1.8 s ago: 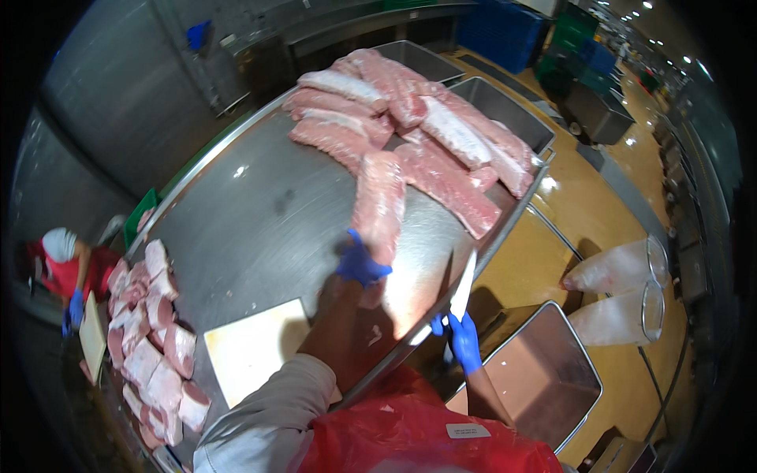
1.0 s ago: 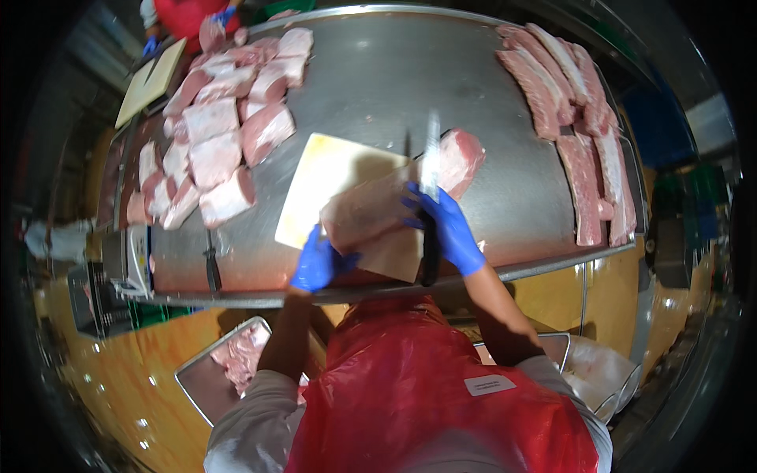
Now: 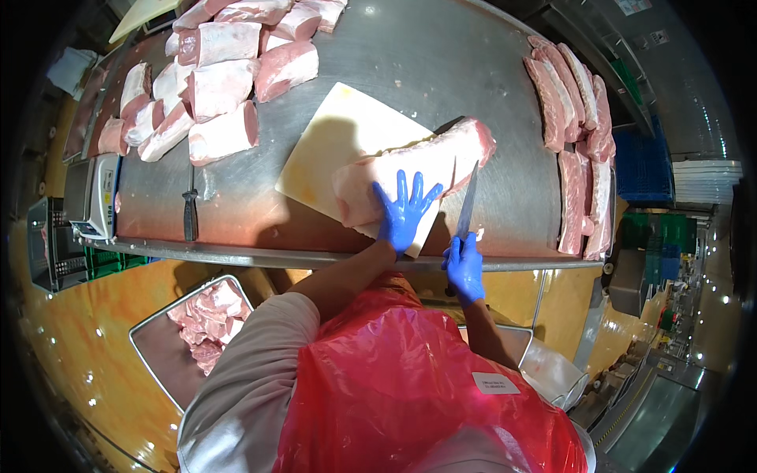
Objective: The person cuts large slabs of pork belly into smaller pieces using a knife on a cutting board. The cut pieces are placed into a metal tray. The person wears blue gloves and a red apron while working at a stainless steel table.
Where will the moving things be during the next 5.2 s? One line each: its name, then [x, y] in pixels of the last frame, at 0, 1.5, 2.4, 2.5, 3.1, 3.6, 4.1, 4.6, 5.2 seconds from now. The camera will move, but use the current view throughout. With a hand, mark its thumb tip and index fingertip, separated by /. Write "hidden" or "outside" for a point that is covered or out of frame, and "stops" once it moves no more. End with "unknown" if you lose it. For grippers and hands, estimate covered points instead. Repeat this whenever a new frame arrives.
knife: [467, 213] hidden [464, 226] [462, 221] [469, 230] [379, 186] [385, 195] [399, 218] [436, 210]
long pork slab: [414, 169] [419, 168] [449, 156] [449, 156] [426, 152] [360, 172] [361, 163] [374, 149] [374, 149]
cut pork piece: hidden hidden hidden hidden hidden hidden hidden [320, 182] [200, 59]
left hand: [416, 208]/[439, 183] [390, 201]/[378, 147] [308, 66]/[282, 49] [359, 94]/[328, 60] [404, 186]/[397, 122] [334, 219]/[292, 166] [358, 215]/[322, 161] [326, 196]/[295, 160] [174, 63]/[195, 57]
right hand: [455, 239]/[456, 244] [422, 209]/[427, 208] [458, 250]/[464, 253] [459, 249]/[464, 253] [460, 254]/[464, 259] [403, 219]/[405, 218] [410, 223]/[413, 219] [426, 245]/[423, 235] [439, 240]/[445, 239]

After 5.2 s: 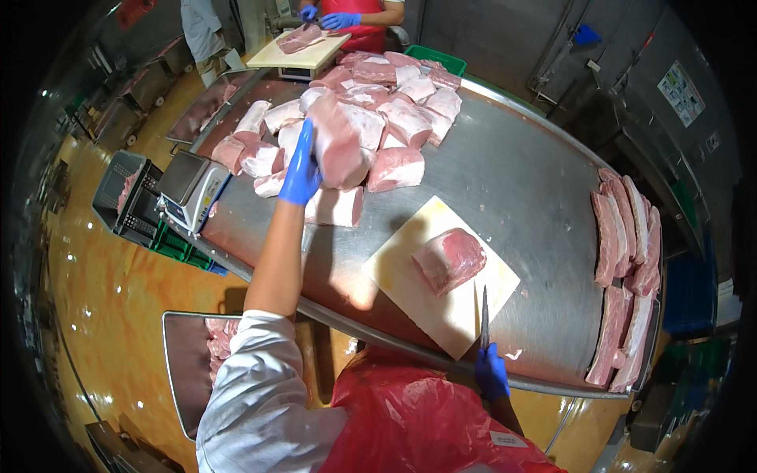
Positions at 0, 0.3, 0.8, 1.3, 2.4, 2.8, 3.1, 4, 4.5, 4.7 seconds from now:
knife: [485, 325] [483, 321] [504, 350] [519, 360] [532, 438] [563, 402] [573, 365] [470, 300] [464, 297] [454, 282]
long pork slab: [448, 260] [454, 257] [446, 258] [396, 108] hidden hidden hidden hidden hidden hidden
long pork slab: [610, 335] [610, 335] [610, 335] [610, 335] [600, 342] [594, 342] [581, 352] [455, 280] stops
cut pork piece: [336, 141] [348, 125] stops
left hand: [312, 132]/[328, 133] [453, 263]/[449, 225] [448, 263]/[437, 238] [402, 117]/[402, 117] [596, 311]/[619, 316] [582, 319]/[596, 309] [560, 340]/[567, 325] [374, 303]/[381, 308] [397, 284]/[391, 252] [434, 306]/[429, 250]
right hand: [480, 351]/[485, 351] [478, 348]/[483, 350] [491, 370]/[491, 374] [502, 382]/[501, 386] [521, 436]/[515, 437] [551, 401]/[546, 398] [564, 367]/[562, 362] [461, 319]/[457, 323] [463, 332]/[468, 332] [456, 317]/[462, 314]

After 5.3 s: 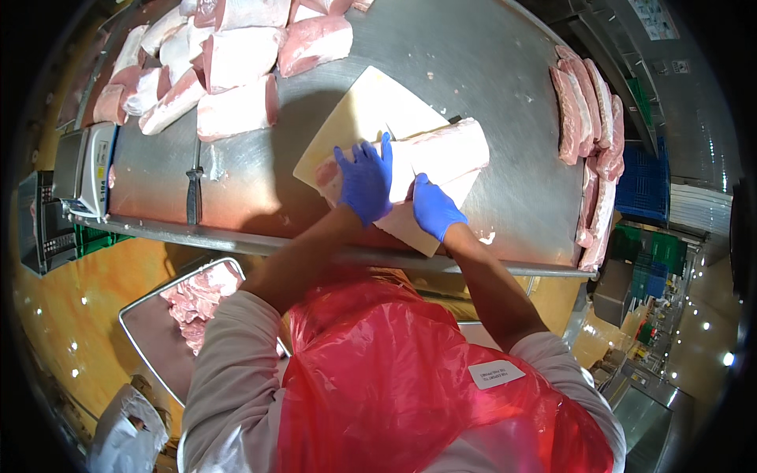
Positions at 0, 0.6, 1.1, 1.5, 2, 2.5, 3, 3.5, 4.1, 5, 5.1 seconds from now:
knife: [407, 168] [417, 235] [403, 202] [467, 203] [463, 187] [470, 224] [497, 236] [513, 237] [520, 246] [529, 258] [525, 260]
long pork slab: [408, 162] [434, 165] [434, 165] [434, 165] [428, 150] [305, 13] hidden hidden hidden hidden hidden
long pork slab: [568, 114] [568, 114] [568, 114] [568, 114] [568, 114] [568, 114] [568, 114] [562, 108] [540, 94] [466, 166] [440, 163]
cut pork piece: hidden [346, 203] [290, 159] outside outside outside hidden hidden hidden hidden hidden
left hand: [384, 195]/[382, 135] [329, 189]/[341, 193] [253, 135]/[282, 122] [376, 29]/[343, 6] [427, 176]/[410, 121] outside [450, 119]/[444, 99] [555, 133]/[547, 124] [541, 118]/[545, 90] [450, 166]/[466, 174] [428, 198]/[426, 176]
right hand: [420, 193]/[420, 191] [427, 269]/[431, 263] [415, 239]/[420, 234] [456, 234]/[458, 239] [454, 198]/[445, 189] [456, 235]/[451, 230] [484, 247]/[477, 245] [506, 250]/[498, 246] [510, 247]/[503, 245] [517, 260]/[513, 261] [510, 264]/[505, 266]

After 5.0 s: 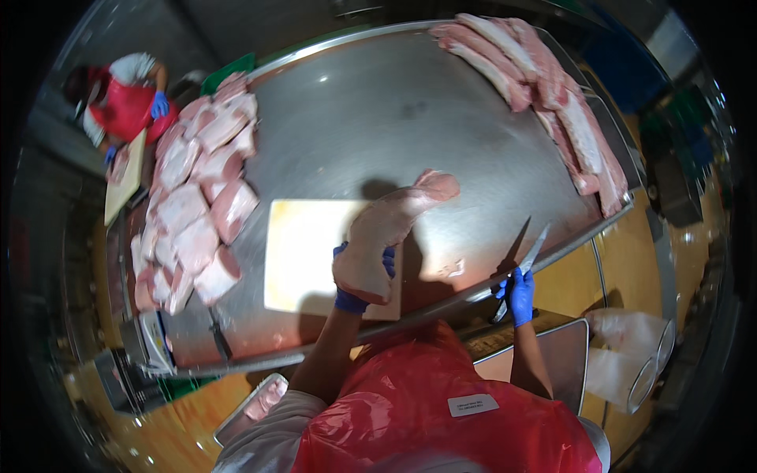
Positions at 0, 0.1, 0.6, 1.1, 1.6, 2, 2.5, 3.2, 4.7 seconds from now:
knife: [529, 258] [522, 264] [381, 271] [363, 273] [377, 287] [416, 298] [435, 283] [500, 282] [550, 255]
long pork slab: [384, 227] [366, 238] [343, 258] [346, 256] [370, 232] [370, 232] [372, 229] [250, 189] hidden
cut pork piece: hidden hidden hidden hidden [328, 255] [227, 244] [175, 169] [175, 169] hidden
left hand: [354, 243]/[374, 239] [359, 277]/[349, 259] [256, 301]/[249, 288] [344, 288]/[313, 244] [322, 267]/[301, 249] [195, 235]/[203, 219] [388, 238]/[376, 213] [238, 176]/[244, 176] [547, 103]/[539, 75]
right hand: [516, 268]/[513, 272] [508, 278]/[505, 282] [392, 305]/[398, 299] [381, 305]/[382, 297] [399, 317]/[400, 308] [425, 328]/[432, 325] [438, 315]/[446, 316] [492, 309]/[495, 313] [532, 265]/[528, 268]

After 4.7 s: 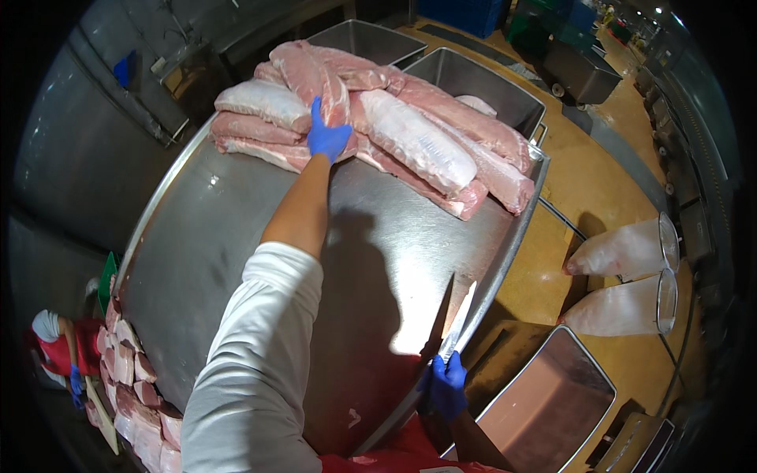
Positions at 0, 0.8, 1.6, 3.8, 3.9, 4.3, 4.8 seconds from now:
knife: [455, 325] [446, 321] [321, 413] [372, 425] [374, 425] [384, 426] [284, 453]
long pork slab: [313, 83] [357, 268] [277, 422] [274, 399] [273, 397] [262, 411] [258, 460]
left hand: [345, 127]/[315, 101] [330, 356]/[339, 343] outside/[211, 471] [305, 416]/[251, 392] [305, 409]/[253, 386] [274, 427]/[246, 392] [290, 470]/[237, 453]
right hand: [438, 357]/[434, 361] [434, 344]/[431, 342] [338, 437]/[347, 437] [386, 449]/[394, 446] [387, 449]/[396, 447] [394, 449]/[403, 448] [320, 472]/[318, 464]

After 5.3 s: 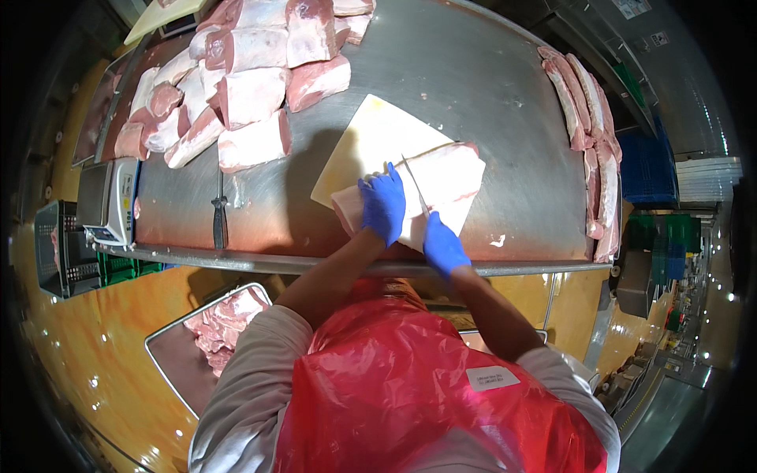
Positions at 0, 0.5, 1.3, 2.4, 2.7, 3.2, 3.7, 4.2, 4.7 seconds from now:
knife: [418, 193] [434, 245] [467, 229] [471, 231] [522, 249] [556, 259] [551, 263] [555, 259] [555, 217]
long pork slab: [410, 188] [441, 173] [438, 165] hidden hidden hidden hidden hidden hidden
pork slab with white fat: [607, 187] [607, 187] [607, 187] [607, 187] [607, 187] [607, 187] [611, 193] [594, 183] [556, 202]
cut pork piece: hidden [324, 172] [172, 105] [172, 105] hidden hidden hidden hidden hidden
left hand: [388, 200]/[387, 165] [335, 159]/[331, 154] [455, 177]/[449, 134] [291, 74]/[277, 62] [428, 135]/[433, 117] [558, 188]/[554, 171] [608, 199]/[610, 166] [580, 186]/[568, 175] [532, 217]/[526, 199]
right hand: [427, 228]/[431, 225] [448, 282]/[449, 273] [459, 260]/[462, 262] [462, 262]/[463, 266] [505, 267]/[503, 271] [544, 259]/[539, 258] [541, 262]/[536, 262] [544, 259]/[540, 259] [548, 226]/[546, 219]

